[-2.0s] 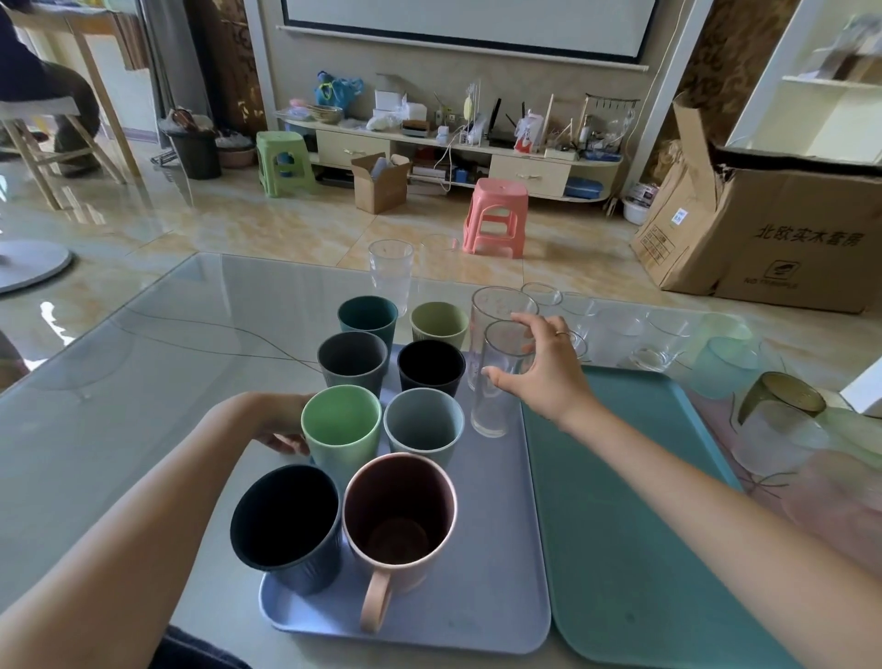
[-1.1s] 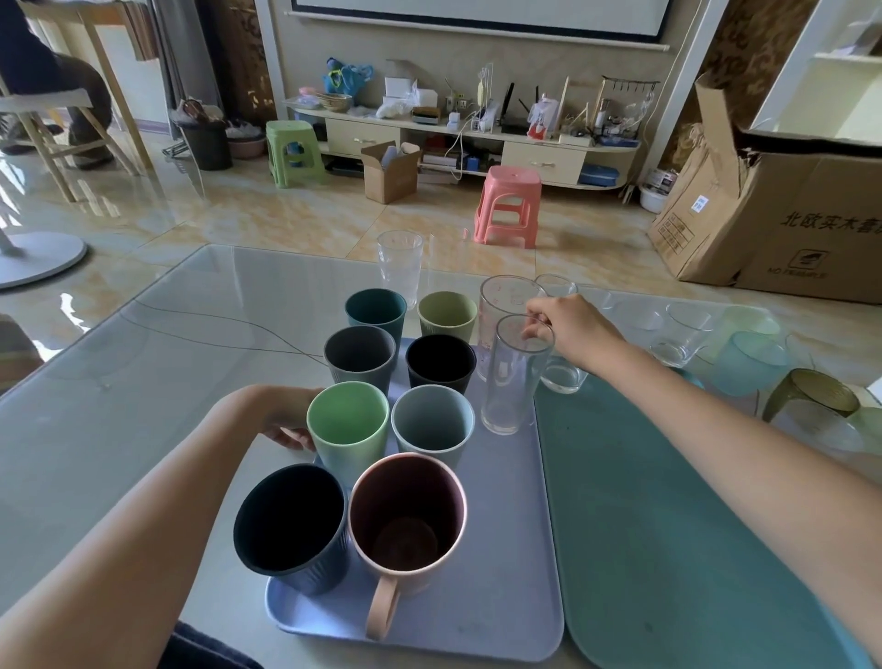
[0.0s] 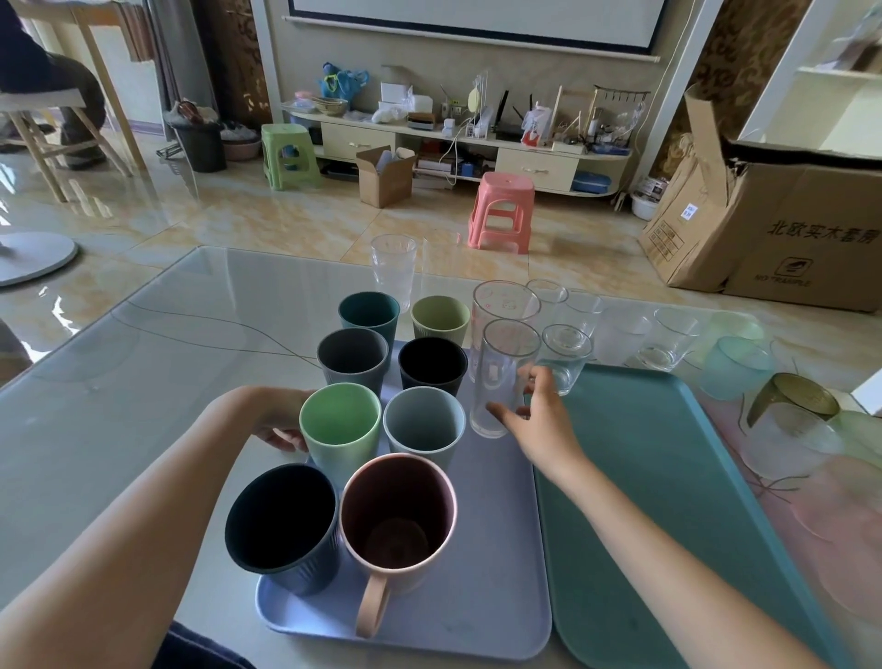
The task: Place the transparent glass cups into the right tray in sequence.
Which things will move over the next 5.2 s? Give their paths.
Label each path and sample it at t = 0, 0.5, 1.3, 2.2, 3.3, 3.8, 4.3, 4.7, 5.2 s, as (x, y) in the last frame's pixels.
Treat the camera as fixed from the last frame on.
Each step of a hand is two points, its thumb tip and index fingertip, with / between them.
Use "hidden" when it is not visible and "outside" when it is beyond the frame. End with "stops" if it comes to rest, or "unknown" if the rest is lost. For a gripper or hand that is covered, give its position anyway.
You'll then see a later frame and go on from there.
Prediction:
large textured clear tumbler: (394, 268) (394, 268) (394, 268) (386, 180) (564, 531) (555, 538) (543, 525) (537, 528) (535, 522)
slim clear glass: hidden hidden (444, 254) (460, 180) (579, 424) (512, 434) (512, 425) (507, 421) (502, 415)
left hand: (322, 424)/(334, 424) (321, 423)/(339, 419) (361, 242)/(359, 226) (407, 199)/(386, 121) (546, 575)/(591, 460) (536, 567)/(566, 469) (550, 564)/(543, 445) (553, 573)/(544, 442) (549, 580)/(526, 448)
right hand: (487, 405)/(514, 379) (579, 314)/(573, 275) (443, 269)/(442, 260) (463, 169)/(464, 172) (577, 442)/(588, 445) (518, 431)/(529, 433) (509, 441)/(511, 431) (516, 440)/(529, 372) (510, 437)/(523, 393)

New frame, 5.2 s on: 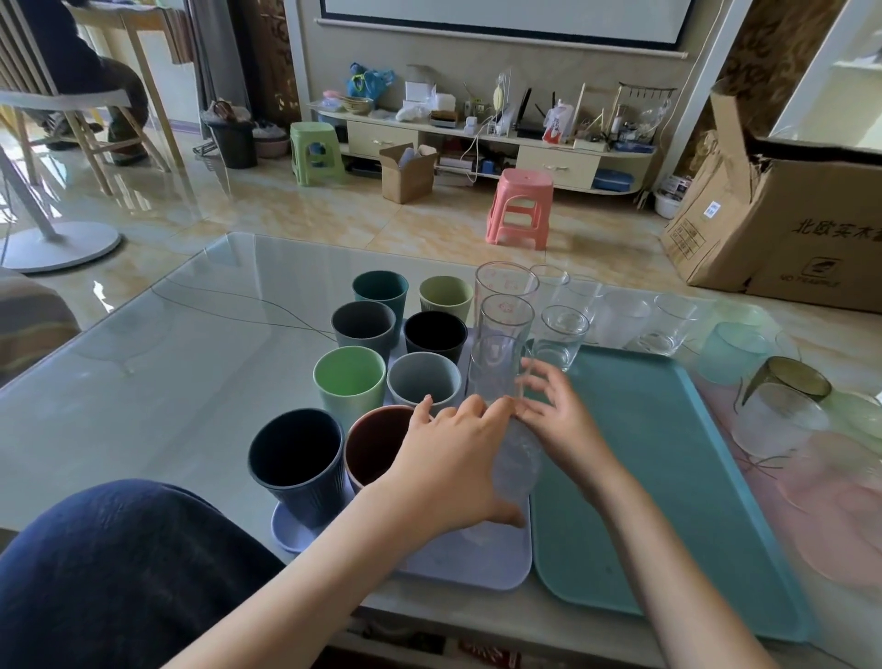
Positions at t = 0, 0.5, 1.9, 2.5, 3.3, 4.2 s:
large textured clear tumbler: (515, 466) (494, 478) (487, 484) stops
small clear glass: (580, 295) (580, 295) (580, 295) (580, 295) (580, 295) (599, 277)
left hand: (525, 515)/(512, 404) (443, 488)/(457, 411) (465, 409)/(454, 414) (621, 476)/(623, 446) (537, 463)/(541, 434) (537, 468)/(542, 448)
right hand: (501, 398)/(516, 361) (458, 544)/(499, 459) (522, 541)/(540, 474) (720, 355)/(704, 337) (619, 303)/(604, 281) (612, 270)/(615, 270)

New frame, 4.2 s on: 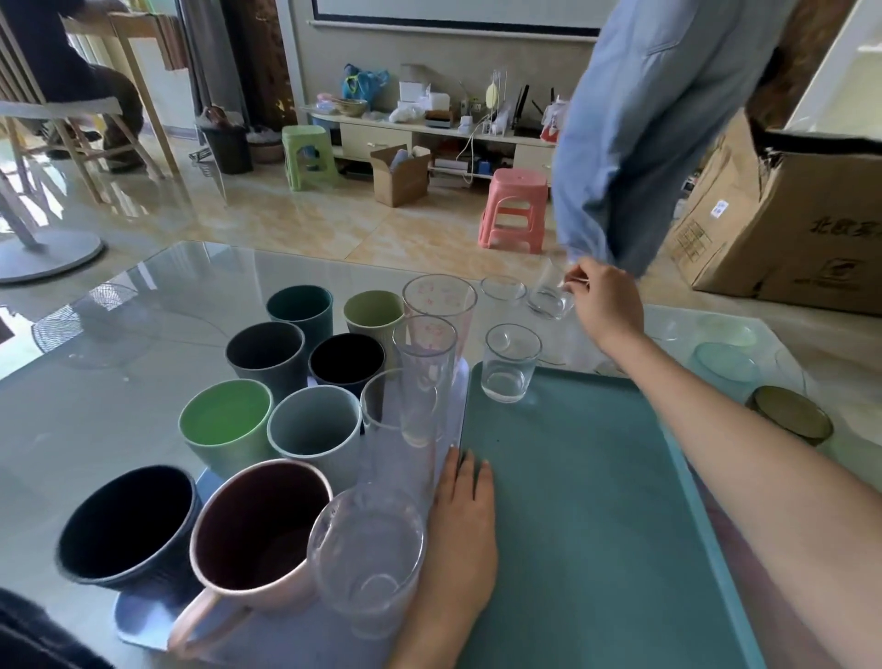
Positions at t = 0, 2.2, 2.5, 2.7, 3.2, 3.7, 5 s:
small clear glass: (554, 290) (503, 421) stops
clear glass with dark rim: (500, 302) (557, 276) (616, 390) (576, 453) (498, 491) stops
right hand: (567, 282)/(571, 281) (581, 275)/(572, 282) (647, 394)/(640, 395) (606, 465)/(598, 466) (527, 500)/(511, 500) (529, 504)/(511, 500) (645, 331)/(636, 319)

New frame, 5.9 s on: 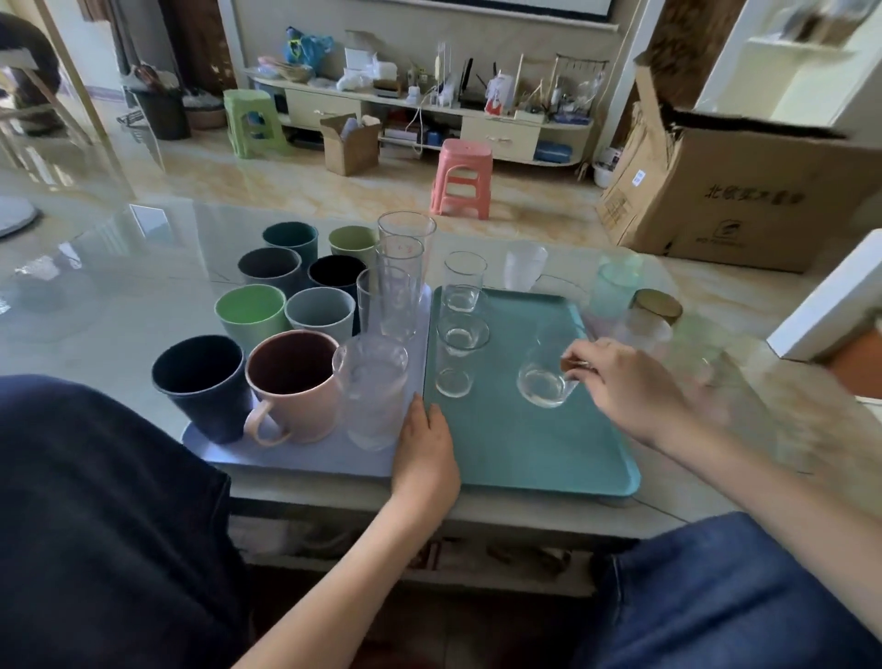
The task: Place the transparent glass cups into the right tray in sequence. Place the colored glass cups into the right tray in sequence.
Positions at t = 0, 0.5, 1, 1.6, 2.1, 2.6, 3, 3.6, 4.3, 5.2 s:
wide clear glass: (550, 367) (461, 425) stops
left hand: (429, 442)/(428, 393) (435, 501)/(436, 485) (426, 490)/(425, 471) (429, 492)/(439, 457) (433, 499)/(437, 462) (423, 476)/(433, 449) (406, 447)/(418, 408) (408, 443)/(421, 416) (412, 457)/(424, 419) (659, 391)/(669, 362)
right hand: (570, 369)/(565, 366) (486, 432)/(466, 422) (526, 403)/(520, 390) (466, 372)/(478, 331) (498, 347)/(500, 294) (479, 351)/(492, 307) (487, 315)/(495, 282) (480, 302)/(465, 271) (520, 313)/(498, 275) (711, 399)/(689, 378)

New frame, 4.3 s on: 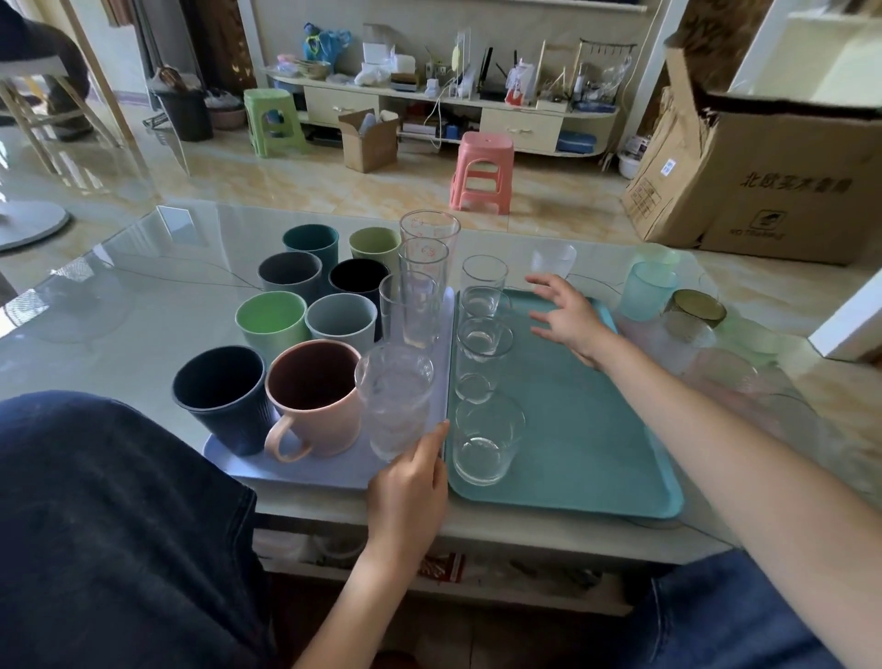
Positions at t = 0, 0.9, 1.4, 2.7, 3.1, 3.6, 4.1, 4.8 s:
pink glass cup: (774, 425) (774, 425) (751, 440) (556, 276) (539, 292) (529, 289) (534, 290) (536, 289)
pink glass cup: (719, 377) (719, 377) (726, 381) (600, 359) stops
left hand: (435, 473)/(448, 433) (705, 409)/(715, 377) (737, 421)/(708, 441) (548, 283)/(530, 289) (537, 296)/(524, 292) (526, 294)/(514, 288) (532, 297)/(520, 290) (527, 290)/(516, 285)
right hand: (547, 320)/(524, 280) (760, 414)/(734, 391) (790, 420)/(740, 392) (609, 370)/(595, 374) (601, 368)/(583, 372) stops

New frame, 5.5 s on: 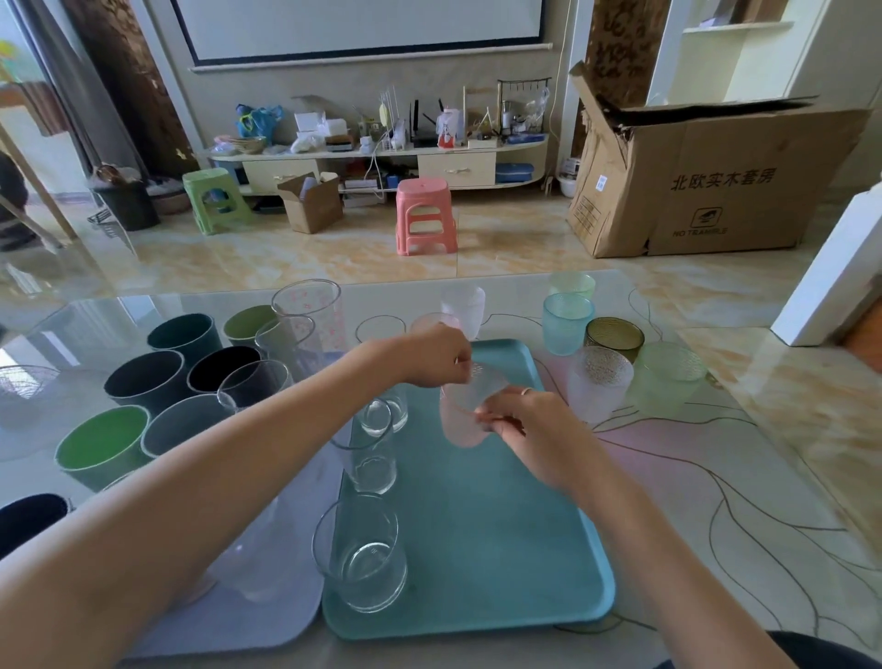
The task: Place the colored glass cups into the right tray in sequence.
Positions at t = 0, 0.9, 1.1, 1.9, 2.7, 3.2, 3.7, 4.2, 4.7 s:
pink glass cup: (469, 407) (441, 394) (435, 388) (435, 388) (451, 384) (451, 383) (439, 382) (439, 382) hidden
frosted white glass cup: (597, 383) (594, 384) (571, 358) (455, 451) (446, 445) (446, 445) (441, 452) stops
frosted white glass cup: (463, 309) (463, 309) (463, 309) (463, 309) (463, 309) (463, 309) (471, 312) (477, 290) (463, 408)
light green glass cup: (667, 377) (667, 377) (667, 377) (667, 377) (667, 377) (667, 377) (667, 377) (656, 370) (572, 417)
left hand: (468, 369)/(455, 379) (432, 350)/(410, 365) (428, 325)/(419, 332) (440, 470)/(452, 454) (451, 385)/(434, 385) (451, 388)/(439, 395) (474, 304)/(467, 291) (469, 286)/(474, 296) (461, 400)/(453, 406)
right hand: (496, 420)/(470, 412) (592, 401)/(587, 380) (578, 374)/(570, 366) (480, 454)/(457, 455) (479, 453)/(453, 453) (468, 455)/(442, 451) (635, 372)/(644, 335) (657, 383)/(652, 368) (586, 399)/(581, 396)

